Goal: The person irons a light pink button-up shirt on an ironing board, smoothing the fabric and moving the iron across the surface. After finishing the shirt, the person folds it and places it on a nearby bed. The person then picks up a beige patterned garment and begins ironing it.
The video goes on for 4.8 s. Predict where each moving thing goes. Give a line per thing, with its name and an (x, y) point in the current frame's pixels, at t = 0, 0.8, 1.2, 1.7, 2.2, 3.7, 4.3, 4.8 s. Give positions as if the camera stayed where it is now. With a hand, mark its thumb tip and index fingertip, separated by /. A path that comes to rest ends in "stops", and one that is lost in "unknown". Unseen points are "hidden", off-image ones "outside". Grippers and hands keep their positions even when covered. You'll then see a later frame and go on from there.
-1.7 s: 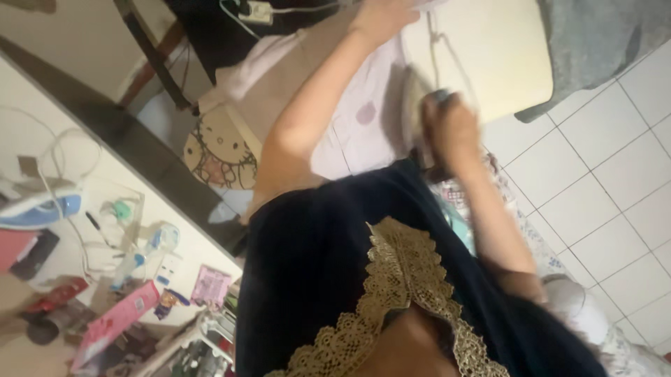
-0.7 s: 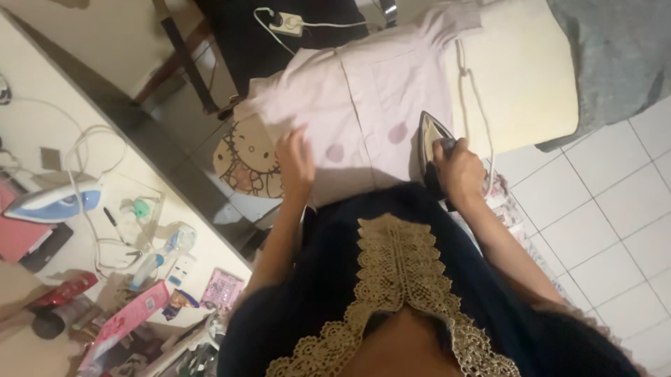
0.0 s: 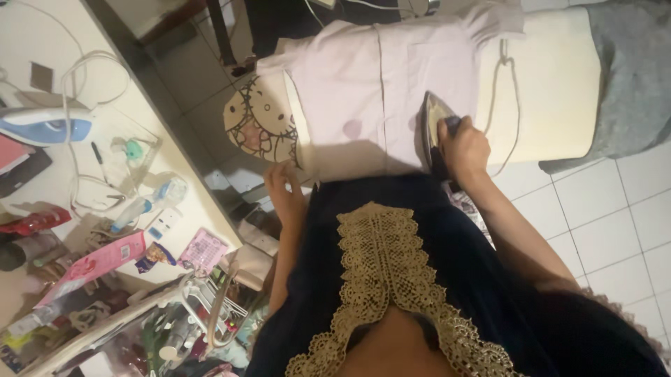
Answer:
dark-handled metal iron: (439, 134) (418, 121) (404, 105) (372, 76) (370, 108) (382, 99) (388, 114) (410, 58)
left hand: (292, 170)/(288, 160) (304, 172)/(301, 164) (321, 110)/(318, 98) (303, 115)/(294, 107) (293, 139)/(285, 131) (284, 147)/(273, 134) (294, 121)/(283, 104) (319, 90)/(311, 80)
right hand: (441, 121)/(460, 131) (421, 109)/(440, 113) (404, 81)/(422, 84) (369, 43)/(383, 50) (372, 94)/(389, 97) (385, 79)/(405, 75) (385, 102)/(405, 101) (401, 26)/(415, 39)

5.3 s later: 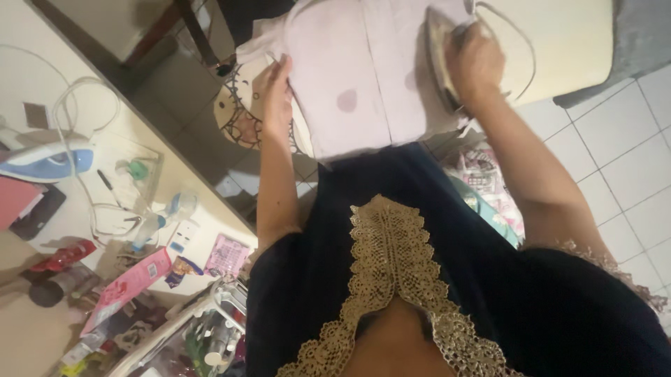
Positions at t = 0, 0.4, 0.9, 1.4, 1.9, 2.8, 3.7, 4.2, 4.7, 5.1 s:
dark-handled metal iron: (449, 58) (557, 38) (579, 34) (579, 34) (507, 40) (410, 56) (365, 90) (322, 77) (324, 107) (349, 120)
light pink button-up shirt: (375, 73) (378, 63) (367, 56) (356, 50) (351, 46) (374, 67) stops
right hand: (449, 34)/(469, 37) outside unknown

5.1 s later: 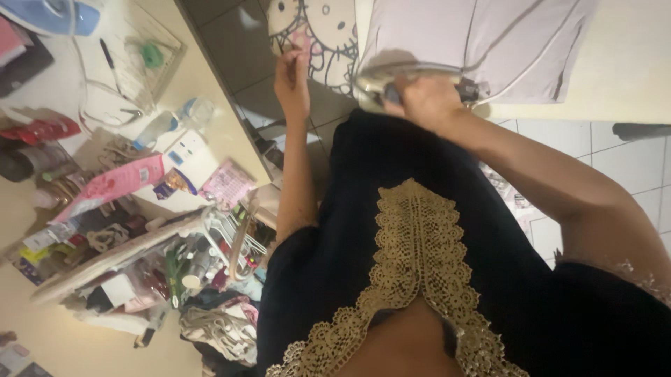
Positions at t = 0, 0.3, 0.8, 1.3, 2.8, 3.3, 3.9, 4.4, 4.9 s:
dark-handled metal iron: (409, 89) (402, 60) (391, 71) (455, 53) hidden (495, 80) (486, 66) (499, 102) (540, 24)
light pink button-up shirt: (472, 42) (472, 42) (472, 42) (472, 42) (475, 31) (481, 23) stops
left hand: (301, 59)/(302, 57) (296, 64)/(297, 58) (297, 54)/(294, 53) (354, 39)/(340, 23) (487, 67)/(465, 56) (433, 78)/(424, 68) (348, 23)/(339, 11) (341, 17)/(334, 8) (340, 21)/(334, 14)
right hand: (383, 100)/(403, 86) (396, 47)/(420, 47) (380, 59)/(403, 63) (451, 34)/(474, 44) unknown

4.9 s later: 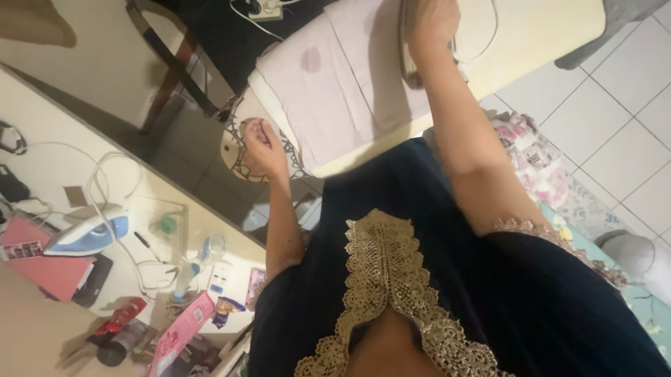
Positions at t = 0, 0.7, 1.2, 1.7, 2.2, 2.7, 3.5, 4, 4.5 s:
dark-handled metal iron: (417, 37) (444, 52) (555, 57) outside outside outside stops
light pink button-up shirt: (351, 73) (351, 73) (351, 73) (363, 84) (340, 98) (357, 72) (375, 80) (387, 86) (394, 47)
left hand: (264, 121)/(259, 119) (265, 120)/(261, 120) (252, 123)/(247, 121) (367, 18)/(372, 10) outside outside (282, 68)/(284, 54) (362, 181)/(361, 178) (277, 95)/(271, 87)
right hand: (423, 19)/(425, 15) (445, 25)/(466, 29) (540, 39)/(575, 28) (598, 2)/outside (578, 12)/outside (429, 73)/(459, 24) unknown

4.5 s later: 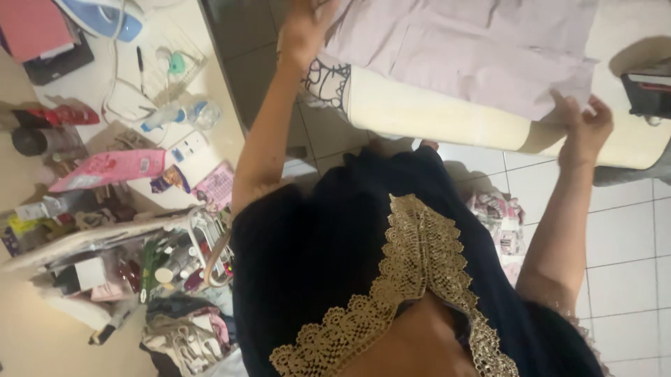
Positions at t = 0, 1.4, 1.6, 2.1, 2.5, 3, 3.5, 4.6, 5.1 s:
light pink button-up shirt: (461, 47) (451, 67) (445, 65) (435, 88) (436, 85) (434, 101) (413, 105) (359, 76) (339, 83)
left hand: (334, 4)/outside (327, 87)/(310, 74) (382, 79)/(390, 46) outside/(351, 1) outside (314, 105)/(325, 91) (316, 39)/(307, 23) (346, 44)/(377, 29) (285, 52)/(297, 42)
right hand: (569, 102)/(585, 97) (554, 141)/(595, 136) (461, 104)/(472, 71) (547, 63)/(562, 32) (554, 62)/(555, 55) (525, 138)/(540, 125) (522, 105)/(551, 114) (429, 77)/(420, 56) (343, 73)/(372, 47)

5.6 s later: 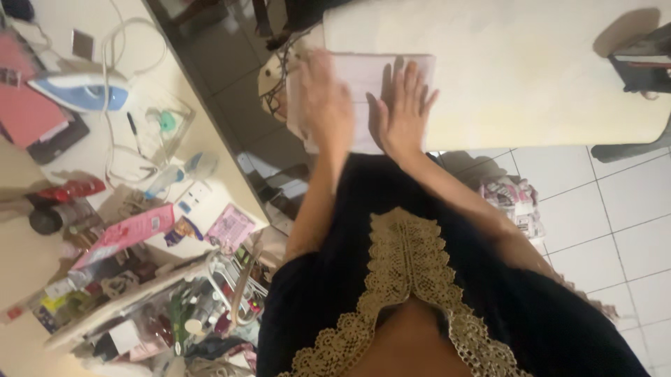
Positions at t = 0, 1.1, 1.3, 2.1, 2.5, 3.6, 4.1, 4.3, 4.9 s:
light pink button-up shirt: (362, 103) (477, 111) (529, 196) (409, 368) (412, 328) (466, 331) stops
beige striped garment: hidden outside outside outside outside outside outside (498, 354) (441, 37)
left hand: (346, 84)/(325, 58) (387, 114)/(396, 112) (456, 116)/(470, 139) (422, 301)/(410, 311) (380, 272)/(396, 256) (349, 357)/(373, 360) outside (427, 273)/(482, 256) (348, 95)/(368, 96)
right hand: (380, 99)/(404, 68) (400, 189)/(397, 171) (422, 246)/(452, 235) (342, 335)/(361, 342) (354, 299)/(367, 306) outside outside (510, 353)/(517, 347) (515, 136)/(518, 134)

